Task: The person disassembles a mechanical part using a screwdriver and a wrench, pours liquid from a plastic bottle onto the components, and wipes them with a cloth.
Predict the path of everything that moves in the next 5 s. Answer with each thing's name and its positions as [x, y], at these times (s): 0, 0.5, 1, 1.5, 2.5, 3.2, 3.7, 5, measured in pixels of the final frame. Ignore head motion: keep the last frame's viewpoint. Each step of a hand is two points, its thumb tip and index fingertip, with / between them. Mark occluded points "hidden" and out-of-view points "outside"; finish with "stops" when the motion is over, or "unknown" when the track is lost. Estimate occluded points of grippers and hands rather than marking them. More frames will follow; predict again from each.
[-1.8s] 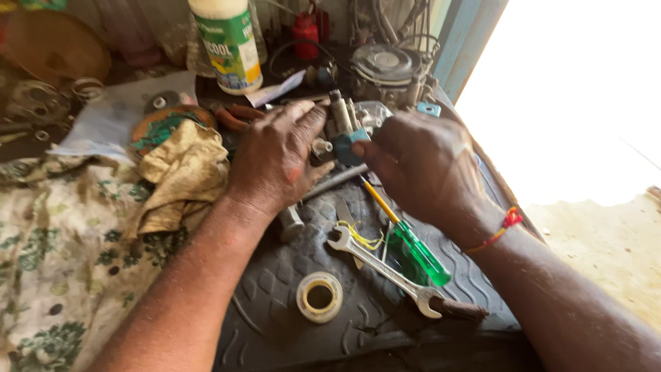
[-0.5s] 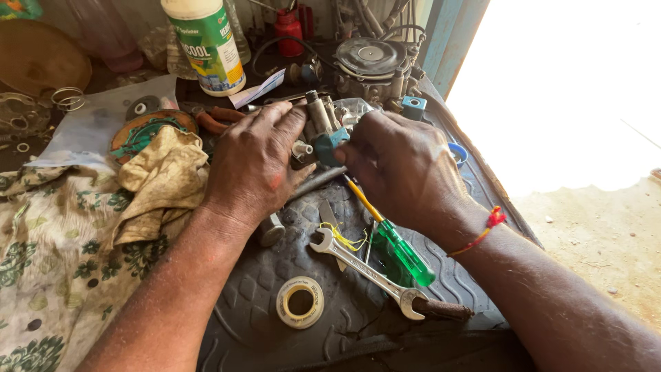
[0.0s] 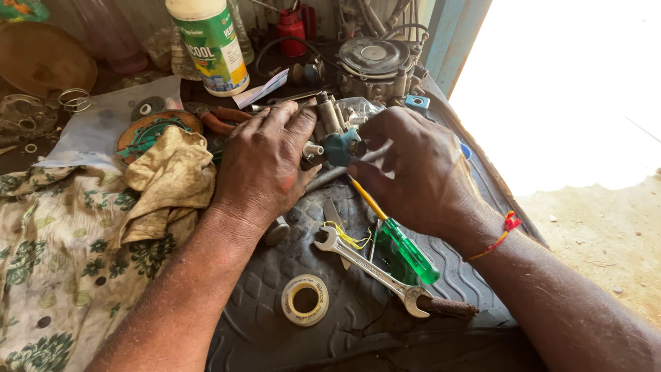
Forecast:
small dark metal valve plunger: [357, 148] [358, 148] [359, 148] [356, 149] [443, 223] [443, 223] [457, 199] [428, 229]
left hand: [317, 167]/[311, 111] [319, 166]/[313, 108] [318, 167]/[312, 110] [318, 167]/[311, 109] [318, 166]/[309, 108] [316, 162]/[304, 106] [315, 167]/[301, 105] [411, 233]/[419, 223]
right hand: [356, 160]/[369, 148] [356, 158]/[371, 152] [357, 161]/[371, 139] [354, 158]/[367, 144] [386, 148]/[382, 139] [449, 193]/[439, 183] [467, 198]/[452, 186] [439, 265]/[449, 225]

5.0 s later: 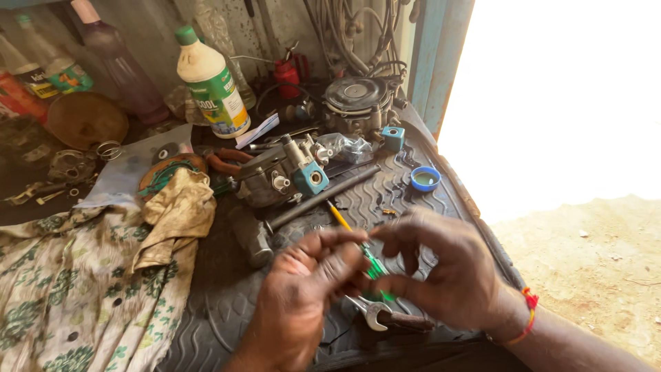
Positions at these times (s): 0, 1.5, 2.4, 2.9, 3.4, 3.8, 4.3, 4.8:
small dark metal valve plunger: [365, 246] hidden hidden hidden [409, 228] hidden hidden hidden
left hand: [351, 250]/[365, 241] [395, 238]/[400, 234] [390, 228]/[394, 236] [390, 230]/[393, 237] [387, 231]/[382, 221] [291, 230]/[281, 213] [174, 75]/[149, 64] [189, 88]/[185, 81]
right hand: [377, 277]/[382, 242] [430, 242]/[436, 215] [422, 250]/[432, 233] [419, 249]/[431, 229] [417, 235]/[422, 216] [390, 240]/[395, 230] [399, 246]/[405, 236] [408, 259]/[411, 249]

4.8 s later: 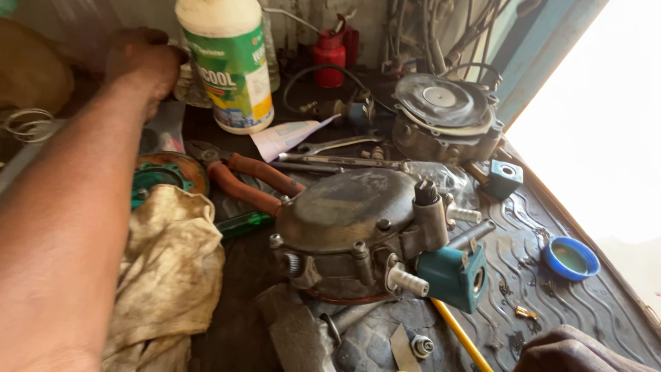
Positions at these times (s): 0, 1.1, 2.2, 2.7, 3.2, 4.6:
clear plastic bottle with green cap: [192, 74] [106, 274] outside outside outside outside
left hand: [180, 53]/[174, 40] [131, 311]/[107, 207] outside/[623, 344] outside outside outside
right hand: outside/[513, 361] [594, 371]/[600, 346] outside outside outside outside

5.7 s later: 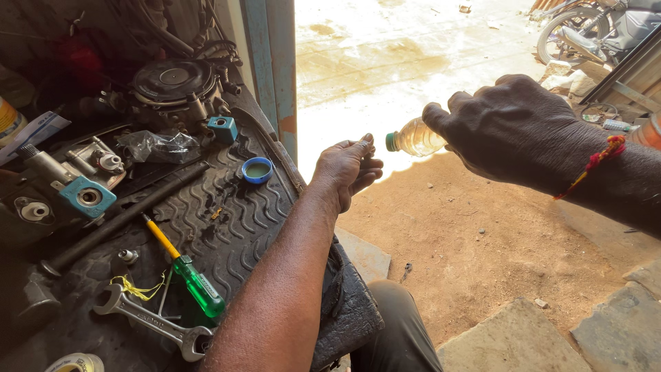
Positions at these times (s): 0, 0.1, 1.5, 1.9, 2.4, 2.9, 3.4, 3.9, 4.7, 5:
clear plastic bottle with green cap: [431, 135] [429, 138] [427, 140] [433, 141] [430, 127] [439, 133] [478, 126] [308, 60] [191, 104] [218, 111]
left hand: [368, 138]/[373, 152] [369, 139]/[373, 150] [368, 138]/[368, 150] [362, 139]/[368, 142] [364, 146]/[368, 144] [360, 143]/[365, 141] [397, 138]/[393, 137] [267, 145]/[264, 147] [193, 180]/[191, 172] [188, 183]/[188, 177]
right hand: [456, 123]/[434, 105] [457, 127]/[430, 107] [461, 128]/[430, 107] [461, 130]/[435, 110] [453, 124]/[440, 100] [455, 143]/[445, 107] [473, 128]/[478, 108] [306, 56]/[322, 17] [185, 119]/[191, 77] [209, 121]/[214, 80]

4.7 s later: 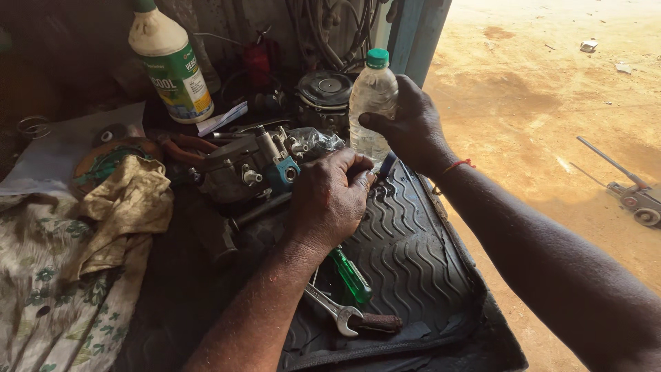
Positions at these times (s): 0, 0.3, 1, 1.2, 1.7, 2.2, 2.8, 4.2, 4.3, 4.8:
clear plastic bottle with green cap: [372, 109] [401, 117] [375, 111] stops
stained yellow rag: [124, 209] [124, 209] [124, 209] [124, 209] [124, 209] [124, 209] [124, 209] [133, 185] [125, 184] [241, 237]
small dark metal valve plunger: hidden hidden hidden hidden [393, 188] [397, 192] [412, 201] [370, 221] [351, 230] hidden
left hand: [373, 172]/[369, 165] [366, 174]/[362, 169] [372, 183]/[367, 177] [380, 183]/[379, 177] [381, 181]/[390, 183] [389, 184]/[391, 187] [382, 180]/[389, 181] [132, 202]/[128, 197] [106, 189]/[102, 190] [241, 273]/[226, 239]
right hand: [361, 120]/[374, 86] [387, 124]/[398, 91] [367, 125]/[382, 89] [400, 141]/[405, 116] [410, 192]/[404, 181] [413, 192]/[401, 185] [424, 207]/[419, 195] [394, 222]/[378, 217] [374, 226]/[357, 222] [260, 236]/[240, 238]

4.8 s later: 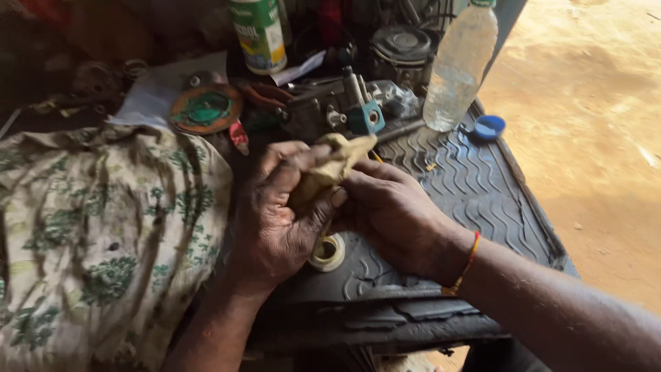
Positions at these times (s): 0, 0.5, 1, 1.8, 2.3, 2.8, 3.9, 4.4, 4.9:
stained yellow rag: [330, 165] [338, 176] [337, 169] [235, 126] [215, 150] stops
small dark metal valve plunger: hidden hidden hidden [370, 140] [383, 104] [370, 110] [378, 122] [377, 116] [370, 116]
left hand: [336, 193]/[324, 161] [341, 156]/[339, 157] [332, 163]/[328, 155] [212, 93]/[201, 76] [326, 126]/[304, 72] [330, 140]/[304, 78] stops
right hand: [344, 169]/[323, 170] [347, 170]/[327, 167] [348, 168]/[332, 169] [387, 145]/[375, 130] [394, 113]/[393, 99] [383, 117]/[381, 106] [389, 129]/[392, 114] [385, 122]/[386, 110] [380, 119]/[380, 109]

